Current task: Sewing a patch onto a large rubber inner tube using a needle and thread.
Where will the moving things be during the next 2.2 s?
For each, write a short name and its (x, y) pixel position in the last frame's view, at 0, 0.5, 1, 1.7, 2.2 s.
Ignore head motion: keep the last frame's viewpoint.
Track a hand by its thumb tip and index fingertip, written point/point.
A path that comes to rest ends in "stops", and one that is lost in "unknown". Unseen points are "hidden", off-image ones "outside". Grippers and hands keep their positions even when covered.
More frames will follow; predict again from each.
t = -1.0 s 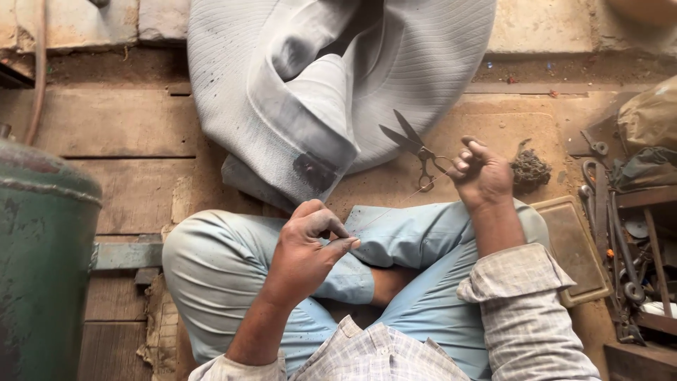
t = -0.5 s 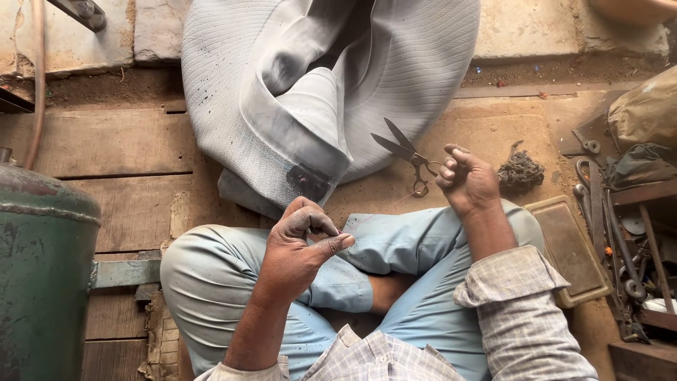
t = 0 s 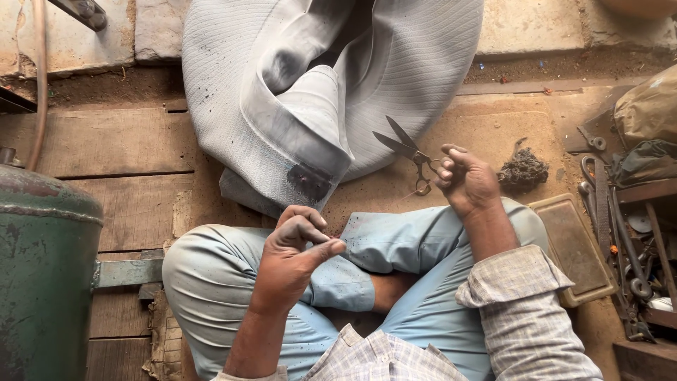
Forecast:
left hand: (341, 246)/(325, 247) (305, 239)/(293, 230) (302, 249)/(298, 250) (302, 240)/(310, 249) (299, 238)/(305, 242)
right hand: (455, 151)/(447, 147) (465, 147)/(459, 144) (470, 145)/(463, 141) (478, 139)/(472, 134) (478, 140)/(472, 135)

